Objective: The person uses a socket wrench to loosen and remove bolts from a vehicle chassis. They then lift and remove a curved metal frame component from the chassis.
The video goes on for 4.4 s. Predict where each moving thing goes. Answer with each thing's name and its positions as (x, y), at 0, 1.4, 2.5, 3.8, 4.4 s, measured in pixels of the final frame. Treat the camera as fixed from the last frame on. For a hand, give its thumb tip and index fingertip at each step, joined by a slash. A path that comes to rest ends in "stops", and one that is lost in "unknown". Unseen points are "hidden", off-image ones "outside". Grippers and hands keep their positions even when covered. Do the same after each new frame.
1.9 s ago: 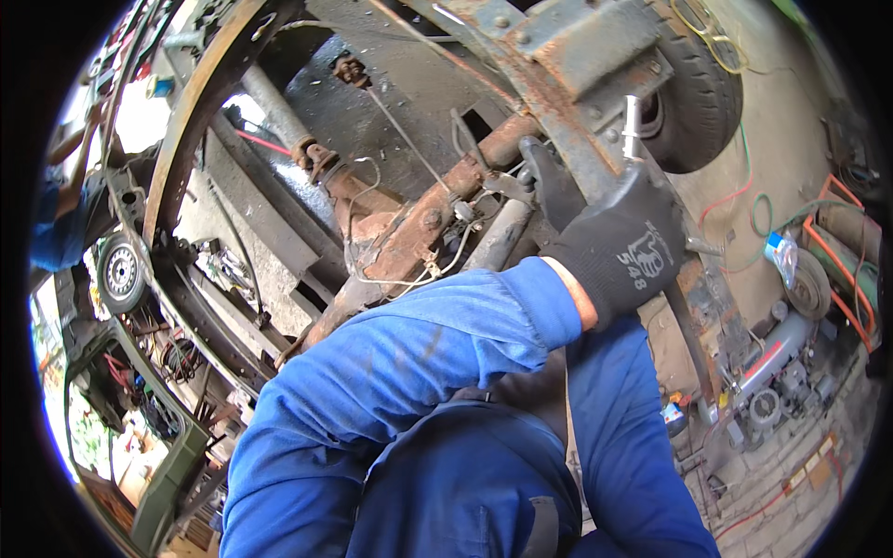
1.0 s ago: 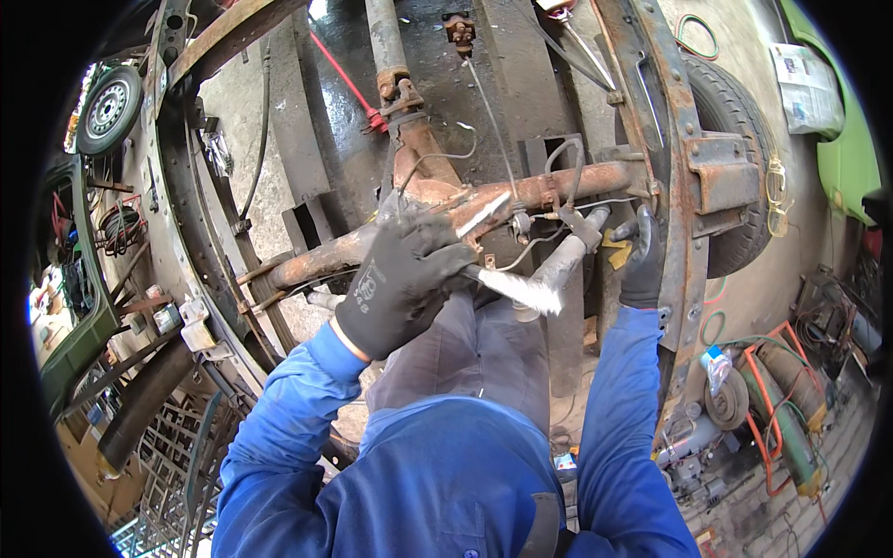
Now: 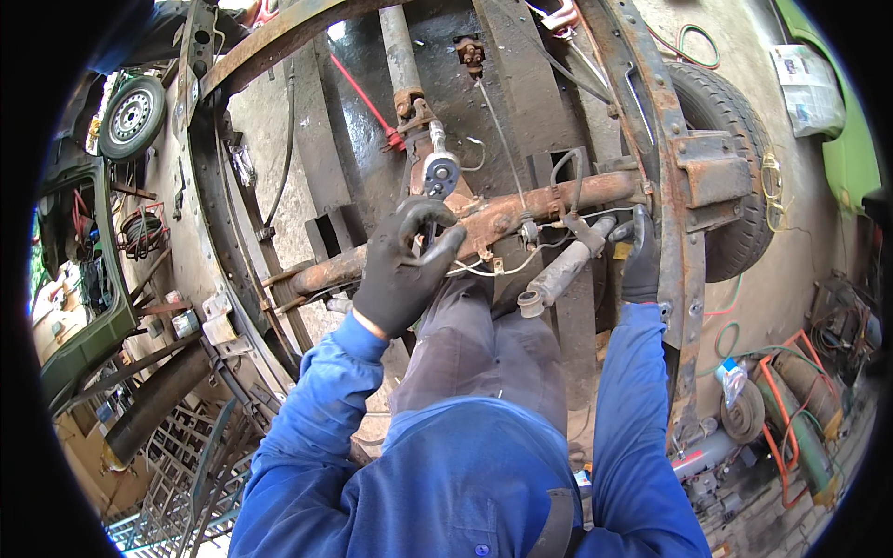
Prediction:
chrome ratchet socket wrench: (438, 181) (575, 235) (579, 254) (567, 240) (570, 229)
left hand: (446, 234)/(451, 210) (553, 170)/(578, 187) (563, 206)/(583, 214) (565, 183)/(584, 213) (590, 201)/(589, 224)
right hand: (630, 218)/(625, 205) (646, 234)/(645, 209) (627, 238)/(637, 211) (643, 239)/(643, 214) (652, 245)/(653, 225)

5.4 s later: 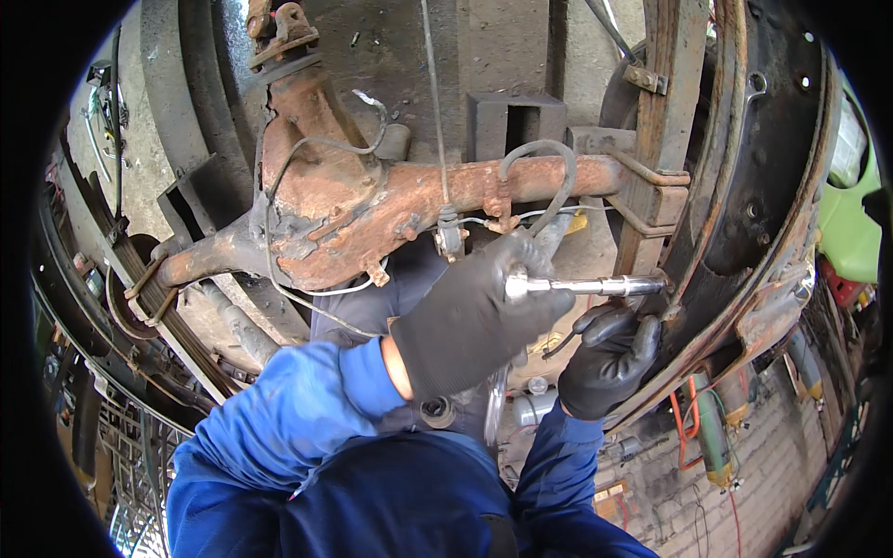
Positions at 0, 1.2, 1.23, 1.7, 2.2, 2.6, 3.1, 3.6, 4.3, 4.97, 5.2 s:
chrome ratchet socket wrench: (527, 287) (530, 308) (531, 308) (534, 307) (526, 295) (537, 308) (527, 298) (516, 299) (496, 307) (440, 284) (433, 275)
left hand: (562, 305)/(544, 288) (557, 321)/(542, 299) (557, 321)/(542, 298) (563, 324)/(546, 295) (569, 294)/(548, 284) (580, 305)/(560, 278) (571, 304)/(546, 295) (561, 284)/(537, 269) (496, 266)/(511, 258) (454, 190)/(477, 236) (456, 181)/(472, 235)
right hand: (653, 329)/(603, 326) (665, 335)/(626, 307) (664, 335)/(625, 307) (663, 337)/(617, 313) (649, 332)/(596, 323) (640, 330)/(589, 326) (612, 324)/(587, 318) (612, 314)/(581, 306) (557, 284)/(587, 257) (478, 231)/(503, 212) (482, 228)/(507, 200)

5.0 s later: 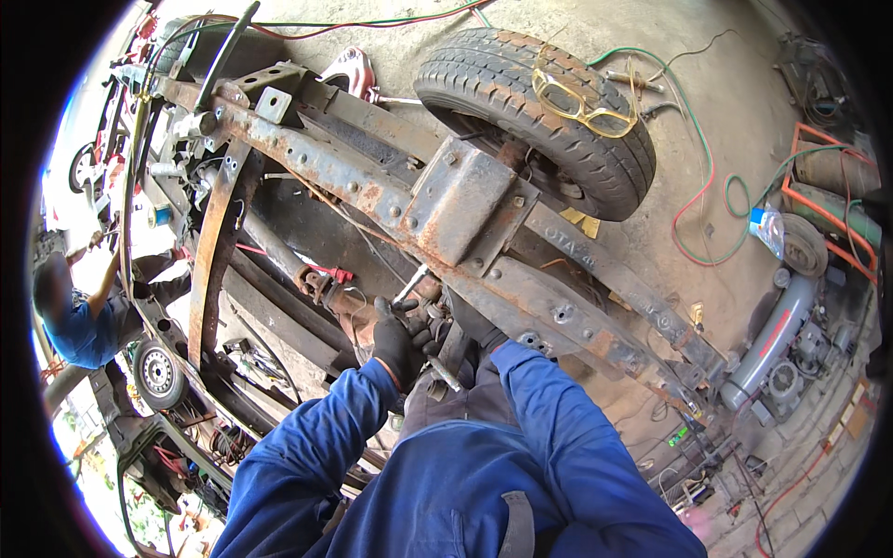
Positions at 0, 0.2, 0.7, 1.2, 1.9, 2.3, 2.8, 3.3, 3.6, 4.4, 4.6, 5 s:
chrome ratchet socket wrench: (413, 332) (408, 330) (411, 324) (424, 329) (421, 334) (407, 332) (387, 325) (395, 330) (398, 330) (402, 324) (391, 324) (376, 326)
left hand: (381, 296)/(414, 303) (379, 293)/(413, 304) (388, 296)/(418, 301) (396, 315)/(440, 318) (425, 335)/(455, 343) (415, 338)/(444, 355) (389, 326)/(418, 359) (401, 348)/(416, 341) (426, 375)/(413, 334) (484, 354)/(454, 353) (470, 352)/(448, 348) (377, 319)/(398, 336)
right hand: (443, 298)/(444, 280) (448, 294)/(444, 273) (450, 292)/(445, 267) (477, 280)/(472, 253) (458, 291)/(451, 265) (442, 306)/(443, 285) (439, 306)/(440, 296) (461, 303)/(458, 284) (476, 288)/(471, 263) (457, 264)/(457, 237) (460, 274)/(463, 242) (477, 278)/(466, 244)

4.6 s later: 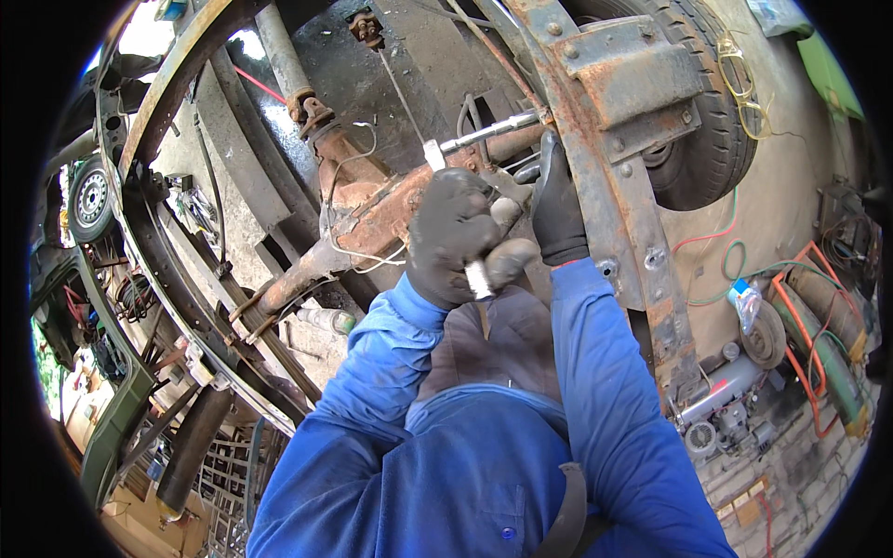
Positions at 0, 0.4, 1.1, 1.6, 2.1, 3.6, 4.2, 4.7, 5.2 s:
chrome ratchet socket wrench: (440, 167) (433, 153) (422, 132) (448, 171) (434, 160) (425, 174) (366, 203) (598, 410) (640, 436)
left hand: (540, 254)/(503, 237) (447, 140)/(454, 185) (385, 23)/(410, 69) (542, 284)/(521, 224) (418, 74)/(439, 85) (470, 199)/(462, 178) (395, 222)/(417, 223) (575, 440)/(591, 424) (598, 440)/(622, 417)
right hand: (522, 165)/(539, 134) (537, 180)/(547, 136) (540, 182)/(550, 144) (565, 198)/(578, 160) (561, 191)/(575, 152) (589, 174)/(577, 151) (492, 287)/(523, 230) (627, 389)/(594, 356) (673, 421)/(674, 394)

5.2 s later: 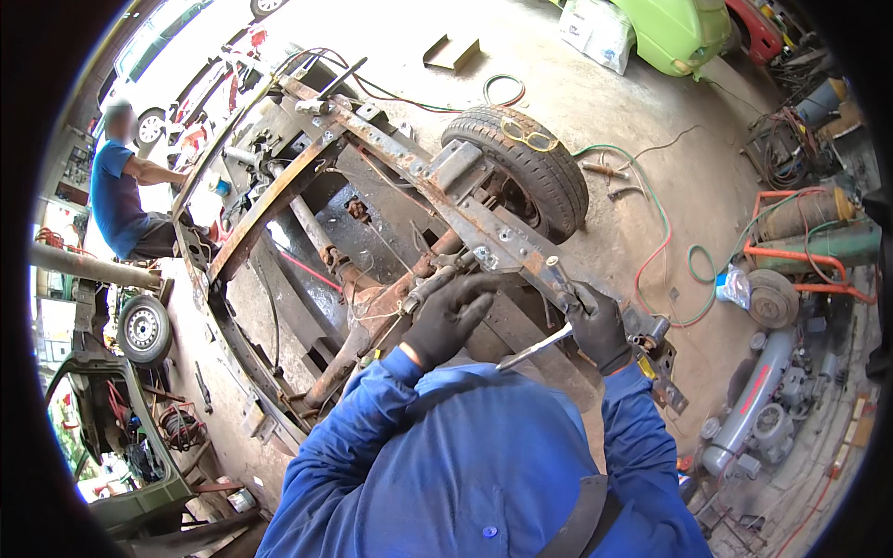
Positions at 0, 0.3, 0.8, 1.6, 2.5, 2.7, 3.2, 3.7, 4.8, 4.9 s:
chrome ratchet socket wrench: (561, 331) (565, 338) (572, 343) (579, 346) (611, 328) (649, 300) (591, 291) (590, 321) (501, 308) (496, 300)
left hand: (491, 307)/(499, 289) (527, 295)/(529, 283) (532, 316)/(529, 318) (528, 336)/(528, 328) (474, 303)/(482, 303) (443, 324)/(450, 326) (392, 391)/(395, 396) (403, 343)/(406, 342) (462, 284)/(482, 280) (456, 284)/(478, 280)
right hand: (564, 296)/(560, 288) (561, 316)/(563, 301) (560, 347)/(567, 332) (563, 353)/(571, 335) (628, 297)/(630, 265) (669, 265)/(675, 227) (587, 278)/(585, 271) (585, 304)/(583, 288) (501, 326)/(485, 318) (498, 317)/(483, 310)

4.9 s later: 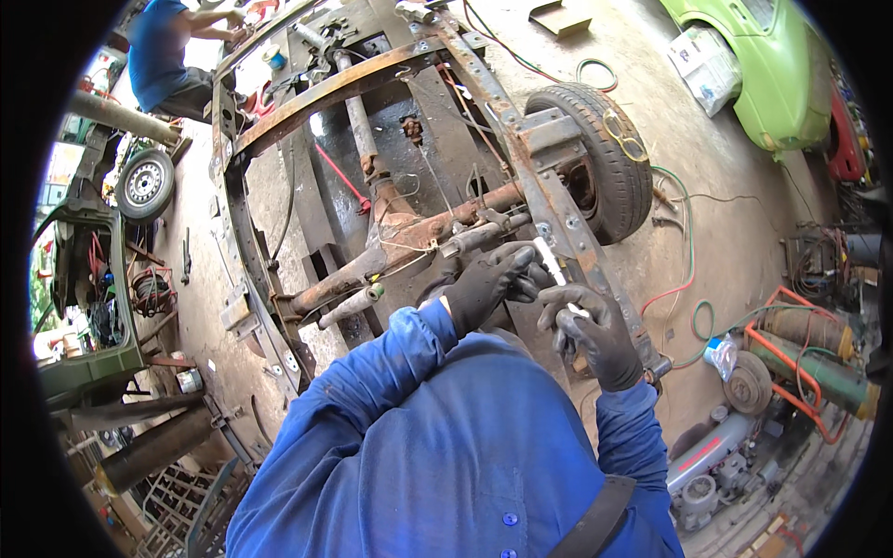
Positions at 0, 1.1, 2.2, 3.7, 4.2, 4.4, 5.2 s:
chrome ratchet socket wrench: (565, 293) (555, 111) (552, 112) stops
small metal cable clamp: hidden (513, 167) (407, 85) (435, 82) (440, 83) (431, 81) (420, 87)
long rusty brake cable: (472, 126) (477, 121) (450, 110) stops
left hand: (522, 256)/(540, 260) (512, 183)/(511, 171) (412, 90)/(406, 98) (427, 72)/(435, 73) (428, 77)/(432, 77) (423, 74)/(428, 77) (406, 76)/(417, 74)
right hand: (564, 312)/(545, 297) (540, 118)/(537, 110) stops

